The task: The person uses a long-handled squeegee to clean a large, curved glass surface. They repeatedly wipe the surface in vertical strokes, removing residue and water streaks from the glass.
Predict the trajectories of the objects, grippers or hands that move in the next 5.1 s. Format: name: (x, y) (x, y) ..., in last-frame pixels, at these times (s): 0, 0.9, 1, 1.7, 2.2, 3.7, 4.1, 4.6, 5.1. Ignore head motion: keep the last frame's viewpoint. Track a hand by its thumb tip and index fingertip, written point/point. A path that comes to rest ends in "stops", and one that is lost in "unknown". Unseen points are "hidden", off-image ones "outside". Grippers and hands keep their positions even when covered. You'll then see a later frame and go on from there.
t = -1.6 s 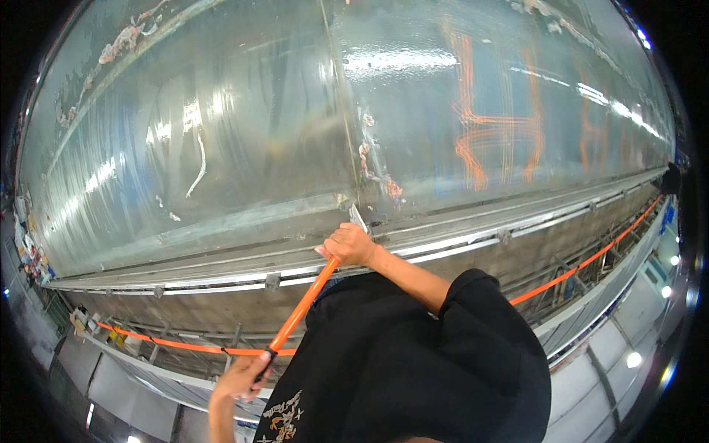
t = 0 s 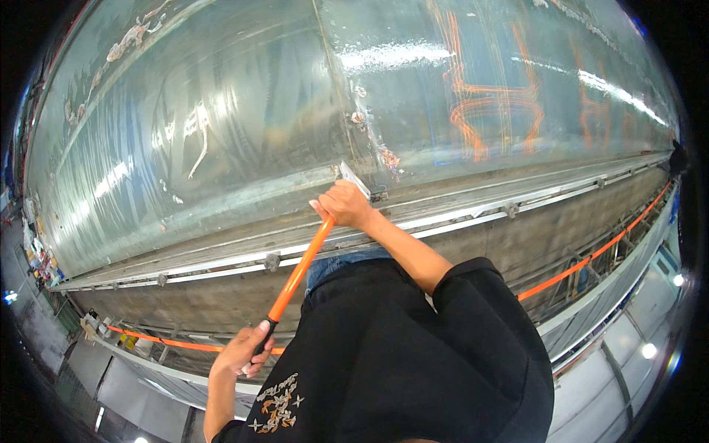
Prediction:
orange long-handled scraper with black grip: (304, 266) (315, 286) (310, 269) (273, 195) (237, 1) (245, 45) (322, 268) (300, 195) (255, 14)
left hand: (262, 318)/(265, 345) (283, 334)/(283, 361) (278, 328)/(279, 356) (216, 257)/(208, 299) (179, 27)/(163, 58) (192, 83)/(187, 122) (281, 324)/(291, 350) (258, 269)/(258, 317) (199, 33)/(191, 65)
right hand: (311, 203)/(332, 208) (323, 222)/(345, 226) (321, 213)/(342, 217) (300, 131)/(322, 143) outside (266, 12)/(286, 18) (325, 208)/(347, 211) (303, 137)/(330, 139) outside

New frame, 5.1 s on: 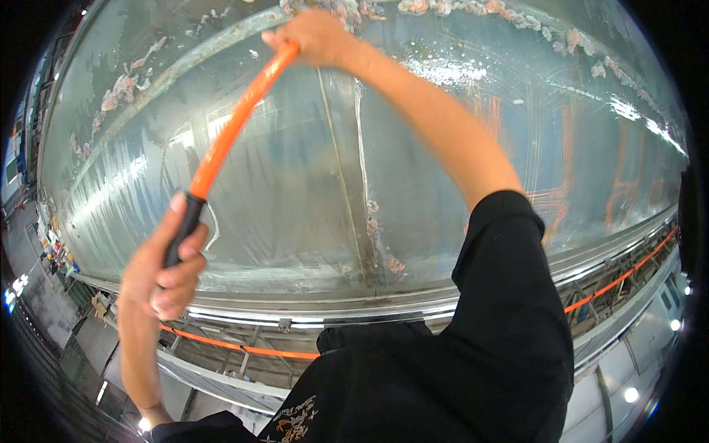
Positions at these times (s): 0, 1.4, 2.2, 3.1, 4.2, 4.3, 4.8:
orange long-handled scraper with black grip: (235, 124) (249, 122) (350, 353) (293, 243) (276, 113) (257, 94) (344, 343)
left hand: (172, 198)/(180, 258) (192, 218)/(205, 274) (326, 397)/(334, 404) (258, 321)/(273, 357) (218, 202)/(238, 274) (193, 162)/(207, 229) (321, 395)/(328, 414)
right hand: (267, 50)/(294, 53) (271, 51)/(293, 52) (351, 295)/(371, 297) (290, 159)/(318, 160) (293, 36)/(320, 41) (280, 15)/(307, 20) (339, 279)/(361, 279)

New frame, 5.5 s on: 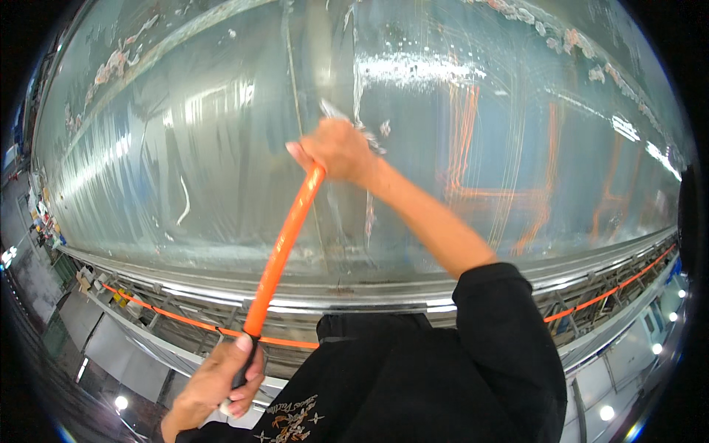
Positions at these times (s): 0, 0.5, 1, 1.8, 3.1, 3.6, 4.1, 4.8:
orange long-handled scraper with black grip: (282, 246) (256, 160) (333, 345) (257, 94) (260, 57) (319, 336) (319, 316) (293, 216)
left hand: (245, 341)/(254, 386) (206, 243)/(219, 301) (305, 390)/(317, 395) (203, 164)/(209, 233) (194, 115)/(193, 184) (291, 379)/(298, 397) (295, 380)/(293, 407) (253, 298)/(264, 344)
right hand: (287, 153)/(318, 159) (275, 71)/(306, 79) (333, 293)/(352, 296) (292, 12)/(315, 16) outside (323, 277)/(344, 279) (321, 233)/(345, 239) (302, 123)/(331, 130)

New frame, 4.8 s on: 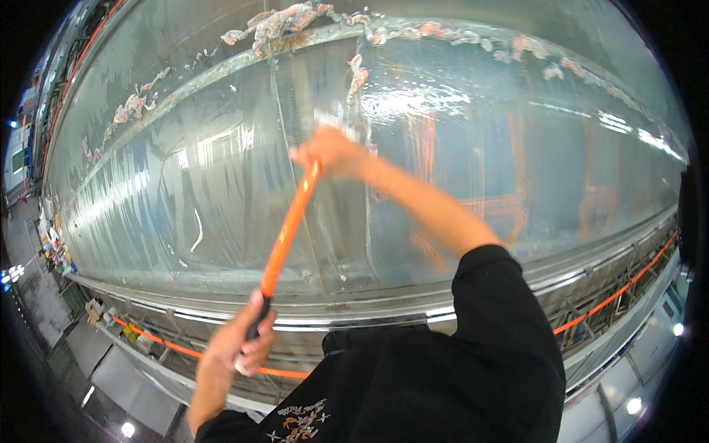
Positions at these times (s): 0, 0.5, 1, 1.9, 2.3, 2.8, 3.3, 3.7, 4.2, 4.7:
orange long-handled scraper with black grip: (288, 229) (337, 348) (301, 218) (346, 355) (341, 337) (294, 95) (343, 342) (359, 346) (312, 134) (335, 309)
left hand: (253, 291)/(260, 332) (313, 393)/(320, 404) (265, 292)/(273, 344) (320, 396)/(330, 411) (322, 394)/(323, 419) (253, 142)/(255, 190) (318, 387)/(328, 403) (342, 396)/(350, 405) (274, 192)/(280, 245) (316, 363)/(322, 390)
right hand: (296, 157)/(321, 163) (339, 296)/(358, 298) (304, 147)/(329, 150) (344, 305)/(362, 307) (338, 273)/(359, 275) (312, 45)/(334, 50) (341, 287)/(361, 287) (355, 289)/(375, 291) (322, 73)/(338, 77) (328, 249)/(348, 246)

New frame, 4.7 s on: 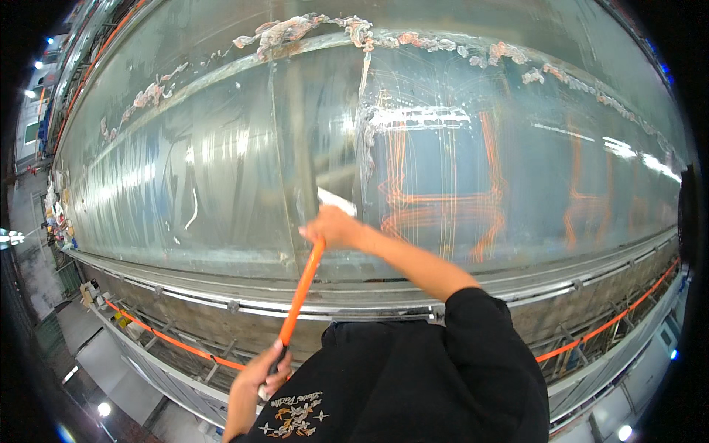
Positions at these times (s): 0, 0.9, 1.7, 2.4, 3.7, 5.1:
orange long-handled scraper with black grip: (302, 290) (303, 85) (320, 321) (305, 101) (326, 130) (318, 198)
left hand: (276, 338)/(279, 368) (260, 108)/(251, 142) (295, 368)/(292, 396) (271, 111)/(260, 147) (306, 153)/(296, 199) (276, 252)/(287, 290)
right hand: (304, 236)/(323, 236) (324, 43)/(345, 55) (326, 265)/(346, 270) (327, 54)/(350, 62) (328, 80)/(348, 87) (320, 136)/(340, 145)

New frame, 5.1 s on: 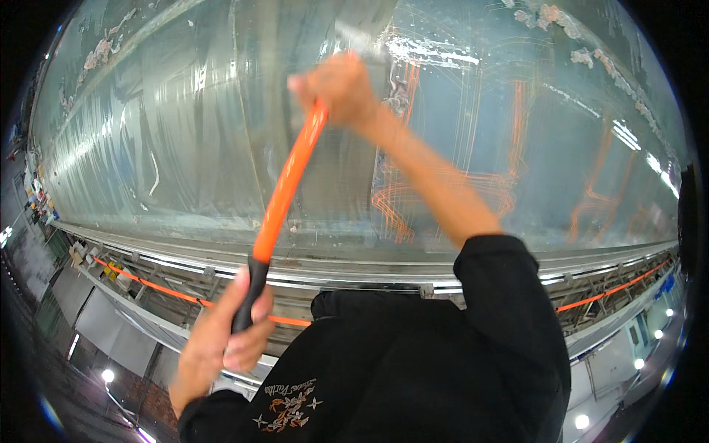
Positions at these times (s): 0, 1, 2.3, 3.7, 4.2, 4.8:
orange long-handled scraper with black grip: (288, 183) (323, 322) (304, 308) (330, 179) (334, 321) (329, 174)
left hand: (237, 268)/(256, 317) (293, 364)/(298, 382) (281, 354)/(294, 376) (287, 252)/(306, 297) (297, 356)/(310, 369) (263, 257)/(280, 322)
right hand: (293, 84)/(321, 96) (322, 271)/(339, 276) (296, 252)/(312, 252) (332, 96)/(346, 101) (335, 272)/(353, 278) (343, 65)/(367, 88)

